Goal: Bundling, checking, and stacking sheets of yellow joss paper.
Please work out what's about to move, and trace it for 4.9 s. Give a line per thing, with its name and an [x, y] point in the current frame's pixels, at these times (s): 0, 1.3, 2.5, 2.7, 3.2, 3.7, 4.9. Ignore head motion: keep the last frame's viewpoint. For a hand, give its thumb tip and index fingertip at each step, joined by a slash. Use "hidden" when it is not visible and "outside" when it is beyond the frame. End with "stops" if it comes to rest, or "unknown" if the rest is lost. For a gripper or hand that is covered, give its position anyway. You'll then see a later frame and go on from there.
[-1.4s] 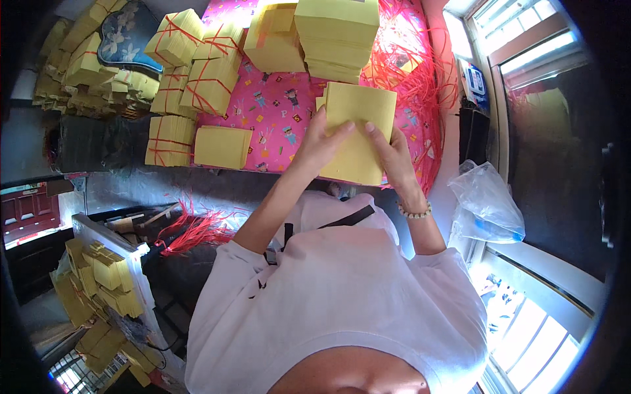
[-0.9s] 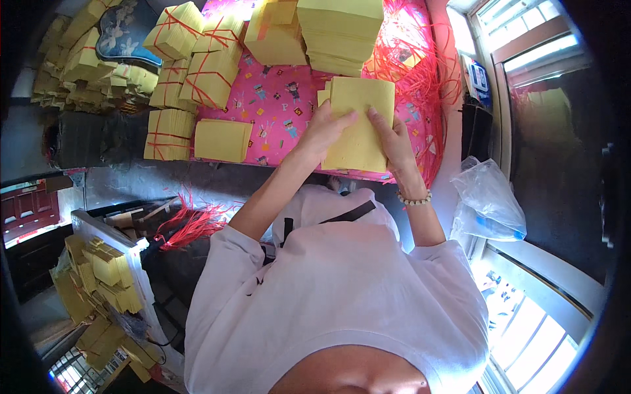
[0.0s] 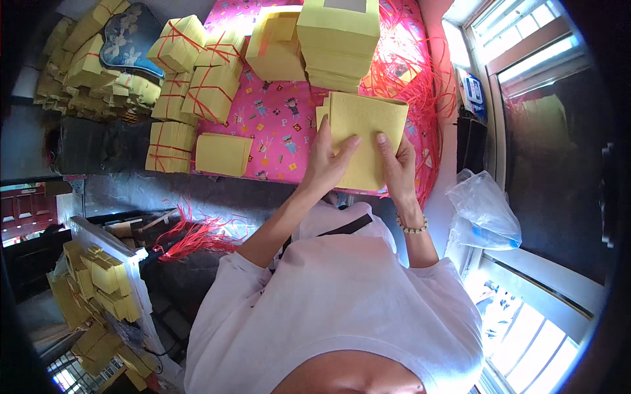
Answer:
folded yellow joss paper bundle: [365, 141] [371, 148] [357, 135] [350, 132] [339, 130] [337, 150] [245, 174]
left hand: [359, 138]/[347, 116] [358, 145]/[348, 123] [351, 123]/[355, 115] [345, 123]/[345, 112] [331, 123]/[328, 110] [329, 144]/[324, 126] [250, 176]/[244, 167]
right hand: [382, 135]/[374, 127] [400, 130]/[395, 130] [369, 134]/[364, 138] [365, 143]/[360, 149] [357, 160]/[353, 160] [359, 138]/[356, 147] [282, 168]/[286, 170]

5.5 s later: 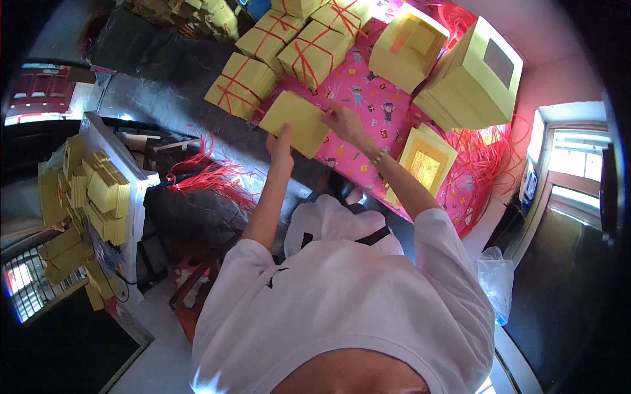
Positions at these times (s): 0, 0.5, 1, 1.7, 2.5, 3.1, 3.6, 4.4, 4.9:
yellow joss paper bundle with gold foil: [424, 168] [424, 168] [424, 168] [424, 168] [413, 163] stops
left hand: [288, 123]/[283, 119] [290, 122]/[283, 120] [293, 121]/[280, 123] [287, 128]/[262, 131] [394, 194]/[398, 186] [394, 190]/[397, 183] [393, 192]/[397, 184] [397, 188]/[397, 181] [399, 185]/[400, 179]
right hand: [321, 117]/[326, 111] [320, 116]/[326, 111] [322, 117]/[330, 111] [414, 205]/[421, 193] [418, 201]/[419, 199] [418, 193]/[417, 192] [418, 194]/[418, 194] [418, 197]/[423, 193] [416, 211]/[426, 203]

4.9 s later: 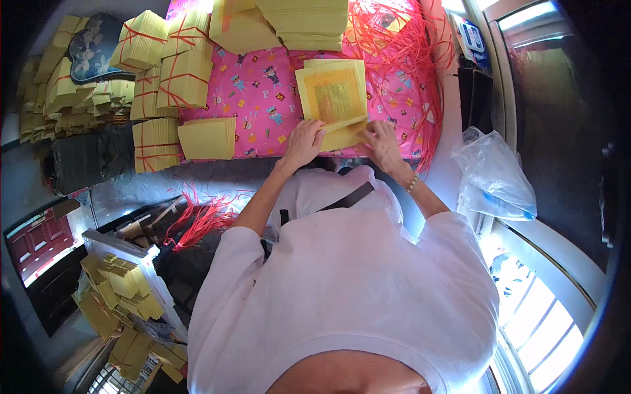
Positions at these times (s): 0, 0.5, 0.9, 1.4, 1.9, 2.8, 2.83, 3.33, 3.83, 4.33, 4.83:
yellow joss paper bundle with gold foil: [332, 104] [331, 101] [331, 100] [332, 99] [328, 100] [301, 98] [307, 99] [324, 103] [314, 112] [319, 106] [324, 124]
left hand: [324, 132]/[322, 126] [316, 124]/[314, 113] [311, 121]/[309, 108] [313, 127]/[312, 117] [308, 116]/[292, 104] [286, 113]/[278, 98] [290, 113]/[283, 98] [303, 105]/[300, 91] [289, 110]/[299, 102] [306, 131]/[311, 113] [310, 131]/[311, 103]
right hand: [360, 146]/[362, 131] [364, 118]/[374, 106] [365, 140]/[364, 120] [361, 113]/[362, 108] [358, 110]/[358, 103] [341, 101]/[334, 90] [345, 98]/[338, 86] [356, 95]/[353, 91] [364, 123]/[356, 97] [354, 116]/[352, 103] [356, 126]/[355, 106]

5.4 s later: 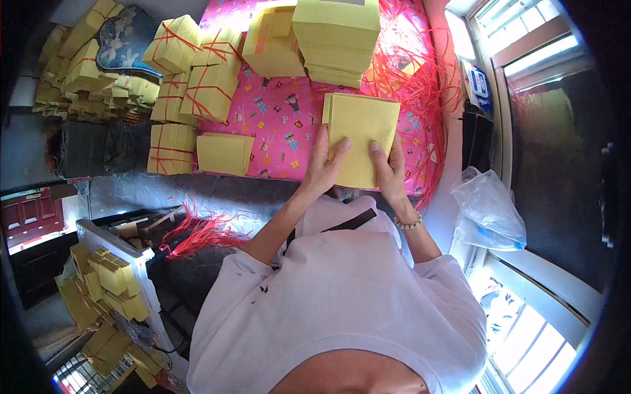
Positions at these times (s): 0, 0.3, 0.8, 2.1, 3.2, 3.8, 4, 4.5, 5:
yellow joss paper bundle with gold foil: [360, 139] [356, 144] [352, 152] [353, 129] [294, 162] [269, 173] [257, 177] [229, 183] [218, 190]
left hand: [349, 141]/[344, 122] [343, 140]/[342, 126] [342, 142]/[334, 129] [339, 125]/[332, 112] [281, 158]/[276, 140] [254, 170]/[251, 156] [243, 175]/[237, 162] [219, 185]/[215, 177] [208, 195]/[204, 187]
right hand: [373, 145]/[376, 129] [366, 147]/[374, 130] [358, 149]/[362, 135] [359, 139]/[358, 120] [320, 128]/[320, 138] [284, 159]/[284, 164] [273, 172]/[275, 177] [252, 188]/[259, 190] [240, 183]/[246, 185]

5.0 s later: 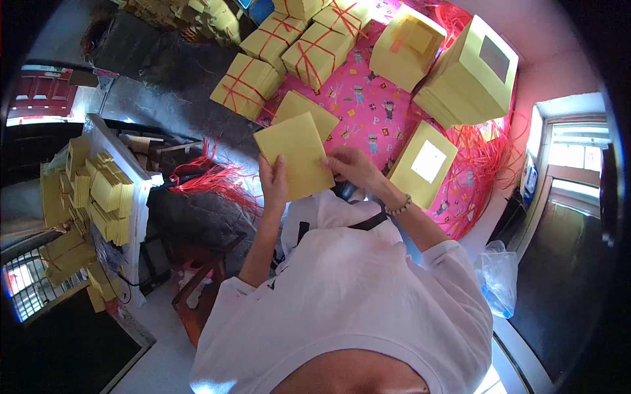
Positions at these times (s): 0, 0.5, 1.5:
yellow joss paper bundle with gold foil: [295, 157] [297, 149] [302, 121]
left hand: [282, 156]/[277, 145] [286, 151]/[283, 143] [293, 126]/[280, 125]
right hand: [324, 162]/[324, 165] [316, 148]/[318, 149] [321, 116]/[327, 110]

